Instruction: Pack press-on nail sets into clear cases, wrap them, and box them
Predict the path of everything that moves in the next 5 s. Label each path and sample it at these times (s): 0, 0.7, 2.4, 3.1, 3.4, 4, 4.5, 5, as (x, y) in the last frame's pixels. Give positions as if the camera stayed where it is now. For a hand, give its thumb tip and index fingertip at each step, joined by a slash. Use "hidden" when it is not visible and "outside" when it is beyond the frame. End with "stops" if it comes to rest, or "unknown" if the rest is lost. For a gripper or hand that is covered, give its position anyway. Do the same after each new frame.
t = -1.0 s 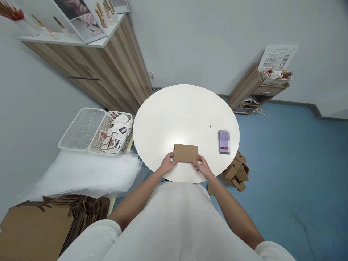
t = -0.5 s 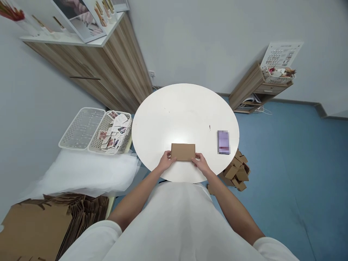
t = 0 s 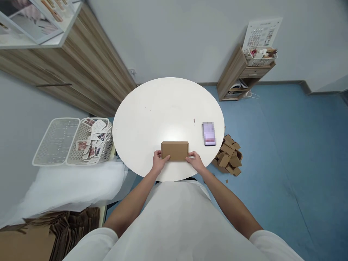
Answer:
brown cardboard box: (175, 151) (190, 162) hidden hidden hidden hidden hidden hidden
left hand: (169, 156)/(163, 153) (182, 163)/(177, 155) (248, 172)/(240, 163) (215, 175)/(212, 165) (193, 170)/(193, 163) (181, 165)/(180, 160) (171, 166)/(169, 162) (137, 169)/(135, 165)
right hand: (187, 159)/(189, 157) (199, 173)/(202, 170) (251, 174)/(258, 173) (228, 174)/(237, 167) (208, 172)/(214, 163) (191, 164)/(190, 159) (179, 158)/(178, 155) (150, 161)/(150, 158)

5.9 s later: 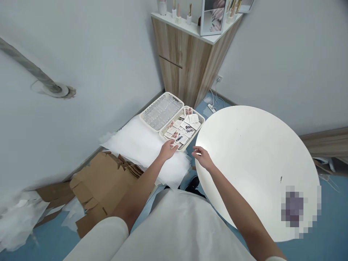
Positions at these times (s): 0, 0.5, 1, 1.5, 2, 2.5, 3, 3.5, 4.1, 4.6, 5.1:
card of pink press-on nails: hidden (175, 133) (172, 130) (176, 132) (187, 139) (215, 164) (236, 185) (236, 178) (237, 179) (235, 183) (236, 182)
left hand: (178, 146)/(175, 142) (176, 135)/(173, 132) (173, 135)/(174, 134) (174, 132)/(171, 132) (183, 141)/(181, 138) (212, 157)/(208, 152) (238, 176)/(234, 168) (230, 177)/(227, 173) (237, 182)/(231, 185) (234, 180)/(233, 181) (234, 189)/(229, 169)
right hand: (193, 153)/(193, 148) (178, 139)/(178, 135) (174, 134)/(175, 129) (179, 133)/(180, 131) (190, 140)/(193, 135) (221, 170)/(223, 164) (247, 186)/(243, 183) (245, 187)/(243, 186) (230, 189)/(228, 186) (236, 195)/(245, 176) (237, 194)/(243, 176)

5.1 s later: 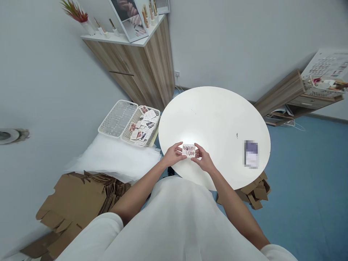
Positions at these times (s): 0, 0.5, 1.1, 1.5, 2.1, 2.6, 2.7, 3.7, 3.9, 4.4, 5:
card of pink press-on nails: (189, 151) (187, 152) (188, 152) (179, 148) (168, 139) (167, 138) (167, 138) (168, 134) stops
left hand: (186, 157)/(182, 143) (184, 160)/(183, 145) (183, 160)/(182, 145) (175, 154)/(175, 142) (164, 145)/(165, 134) (163, 144)/(164, 135) (163, 145)/(164, 135) (164, 143)/(165, 134) (164, 144)/(164, 135) (165, 154)/(164, 147) (151, 166)/(151, 158)
right hand: (192, 159)/(194, 144) (192, 160)/(193, 145) (193, 160)/(192, 145) (184, 155)/(185, 141) (172, 144)/(173, 133) (172, 145)/(172, 134) (171, 145)/(173, 135) (168, 142)/(173, 135) (170, 144)/(174, 137) (178, 151)/(178, 145) (167, 158)/(167, 155)

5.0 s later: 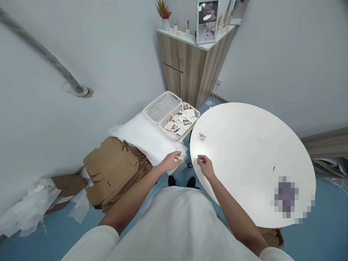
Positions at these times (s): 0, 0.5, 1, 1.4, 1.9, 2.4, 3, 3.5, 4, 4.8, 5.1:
clear hinged plastic case: hidden hidden hidden hidden hidden (152, 118) (152, 116) (154, 113) (161, 118) (211, 157) (233, 167)
left hand: (182, 161)/(182, 154) (163, 155)/(164, 145) (155, 138)/(156, 133) (154, 121)/(153, 117) (148, 117)/(149, 111) (148, 117)/(150, 112) (149, 114)/(151, 113) (149, 109)/(150, 110) (157, 119)/(156, 120) (203, 160)/(204, 154) (227, 173)/(224, 165)
right hand: (198, 160)/(197, 157) (172, 153)/(174, 150) (169, 136)/(170, 134) (162, 122)/(160, 119) (155, 122)/(152, 117) (154, 121)/(153, 116) (154, 119)/(153, 114) (156, 116)/(157, 112) (165, 120)/(169, 117) (214, 166)/(218, 161) (240, 177)/(240, 172)

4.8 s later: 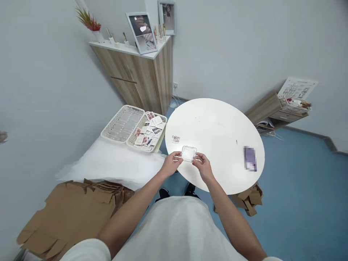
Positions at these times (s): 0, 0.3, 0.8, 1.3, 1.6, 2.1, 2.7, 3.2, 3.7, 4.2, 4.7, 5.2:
clear hinged plastic case: (189, 154) (208, 154) (217, 155) (216, 157) (217, 158) (220, 162) (224, 168) (229, 169) (230, 170) (231, 170) (230, 169) (226, 166)
left hand: (183, 159)/(182, 154) (207, 161)/(202, 155) (221, 161)/(219, 159) (215, 158)/(215, 160) (215, 162)/(212, 155) (220, 173)/(219, 153) (223, 177)/(222, 160) (229, 180)/(227, 159) (232, 181)/(229, 162) (234, 180)/(230, 161) (231, 181)/(228, 161) (223, 171)/(220, 160)
right hand: (194, 160)/(196, 155) (216, 160)/(215, 155) (221, 164)/(220, 161) (225, 159)/(224, 158) (226, 162)/(227, 162) (229, 165)/(229, 166) (227, 179)/(227, 163) (231, 179)/(233, 166) (232, 180)/(233, 168) (232, 179)/(233, 168) (233, 179)/(234, 167) (233, 173)/(231, 163)

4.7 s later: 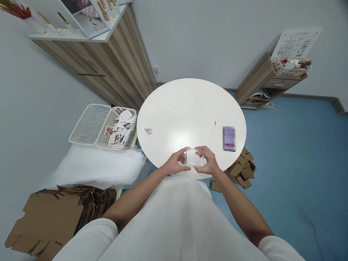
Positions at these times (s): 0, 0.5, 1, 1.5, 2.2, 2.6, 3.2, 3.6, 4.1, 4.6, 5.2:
clear hinged plastic case: (195, 157) (192, 154) (193, 153) (186, 148) (187, 149) (187, 149) (187, 143) stops
left hand: (191, 170)/(191, 149) (186, 161)/(186, 148) (185, 164)/(185, 157) (182, 160)/(181, 153) (182, 158)/(181, 151) (182, 162)/(179, 155) (184, 156)/(183, 150) (183, 158)/(180, 151) (146, 142)/(145, 135) (146, 138)/(146, 129) (148, 140)/(148, 130)
right hand: (194, 168)/(196, 155) (193, 162)/(194, 151) (202, 141)/(195, 151) (198, 155)/(196, 150) (188, 158)/(189, 154) (192, 158)/(194, 155) (191, 150)/(190, 155) (194, 153)/(194, 150) (163, 147)/(163, 140) (152, 138)/(154, 128) (154, 139)/(156, 129)

